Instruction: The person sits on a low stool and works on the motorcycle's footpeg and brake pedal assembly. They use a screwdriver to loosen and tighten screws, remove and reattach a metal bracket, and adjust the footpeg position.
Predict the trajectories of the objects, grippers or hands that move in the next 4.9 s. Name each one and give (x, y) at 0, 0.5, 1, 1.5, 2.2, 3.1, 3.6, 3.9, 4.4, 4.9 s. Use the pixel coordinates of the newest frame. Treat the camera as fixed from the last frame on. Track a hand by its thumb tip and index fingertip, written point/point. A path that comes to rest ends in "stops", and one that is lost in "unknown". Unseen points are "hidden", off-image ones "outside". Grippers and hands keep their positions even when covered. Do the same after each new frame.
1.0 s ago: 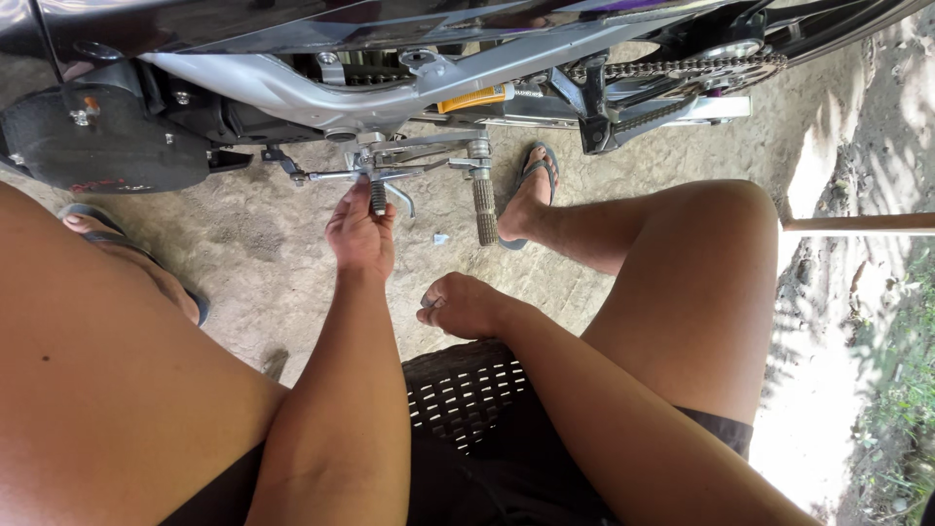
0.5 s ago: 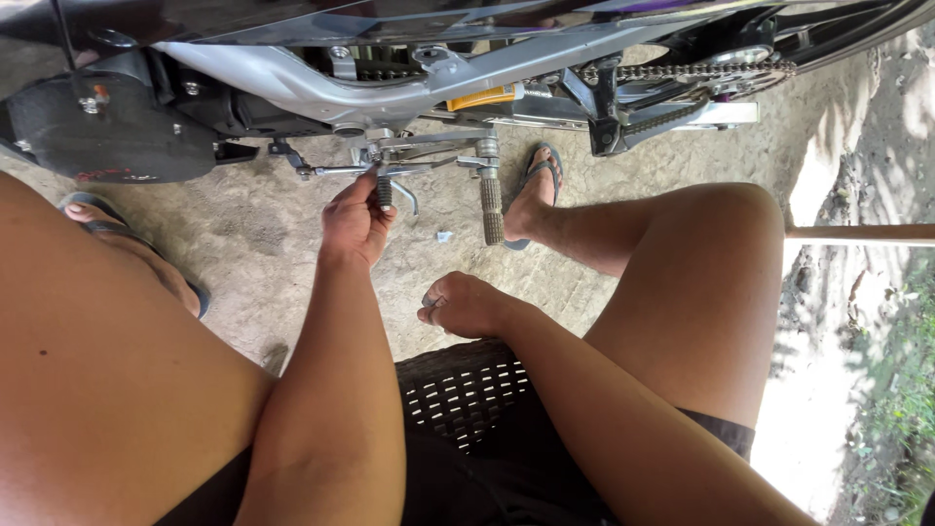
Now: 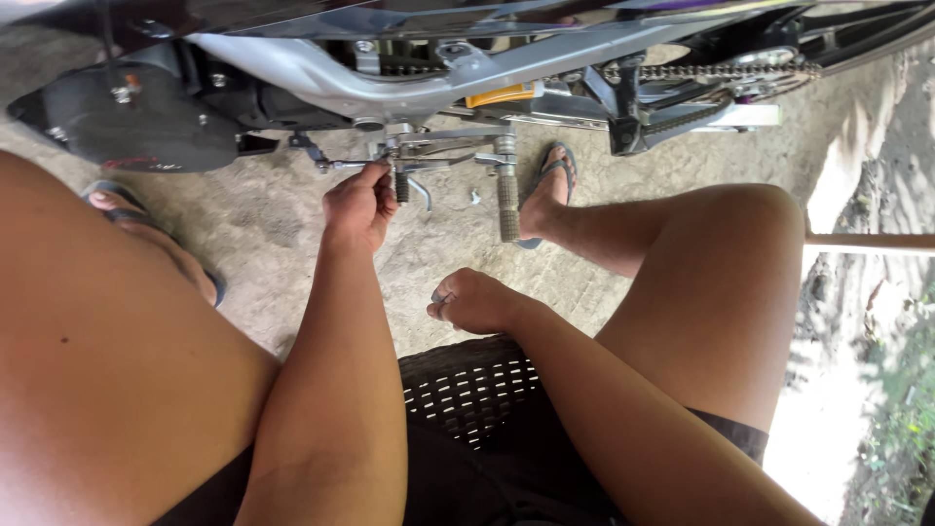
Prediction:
left hand: (377, 161)/(382, 168) (377, 161)/(381, 169) (365, 165)/(368, 171) (351, 172)/(357, 173) (365, 178)/(371, 183) (368, 171)/(368, 176) (370, 166)/(372, 174) (357, 168)/(364, 174) (372, 161)/(372, 171) (376, 165)/(381, 171)
right hand: (430, 312)/(439, 309) (430, 311)/(440, 309) (428, 311)/(439, 306) (424, 306)/(433, 302) (422, 306)/(431, 304) (422, 304)/(432, 298) (423, 306)/(433, 293) stops

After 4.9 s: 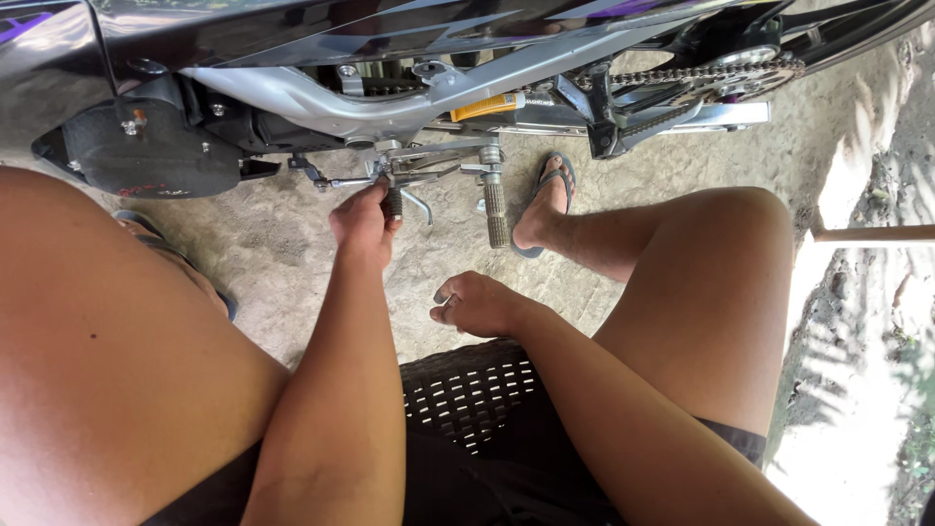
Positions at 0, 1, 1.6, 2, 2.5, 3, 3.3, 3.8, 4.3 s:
small metal bolts and fittings: (446, 300) (451, 259) (499, 209) (522, 216) (522, 210) (528, 204) (549, 207) (551, 196) (543, 213)
small silver screw: (384, 175) (391, 220) (461, 210) (492, 214) (500, 217) (511, 209) (520, 207) (514, 209) hidden
left hand: (380, 181)/(386, 187) (385, 213)/(388, 225) (476, 223)/(465, 205) (490, 224)/(481, 211) (492, 233)/(485, 212) (508, 224)/(500, 204) (510, 219)/(505, 197) (491, 214)/(489, 186) (364, 136)/(380, 125)
right hand: (432, 315)/(444, 298) (445, 276)/(442, 269) (504, 210)/(485, 196) (514, 239)/(506, 211) (524, 224)/(508, 210) (528, 218)/(517, 203) (540, 226)/(526, 215) (545, 212)/(536, 212) (528, 224)/(520, 223)

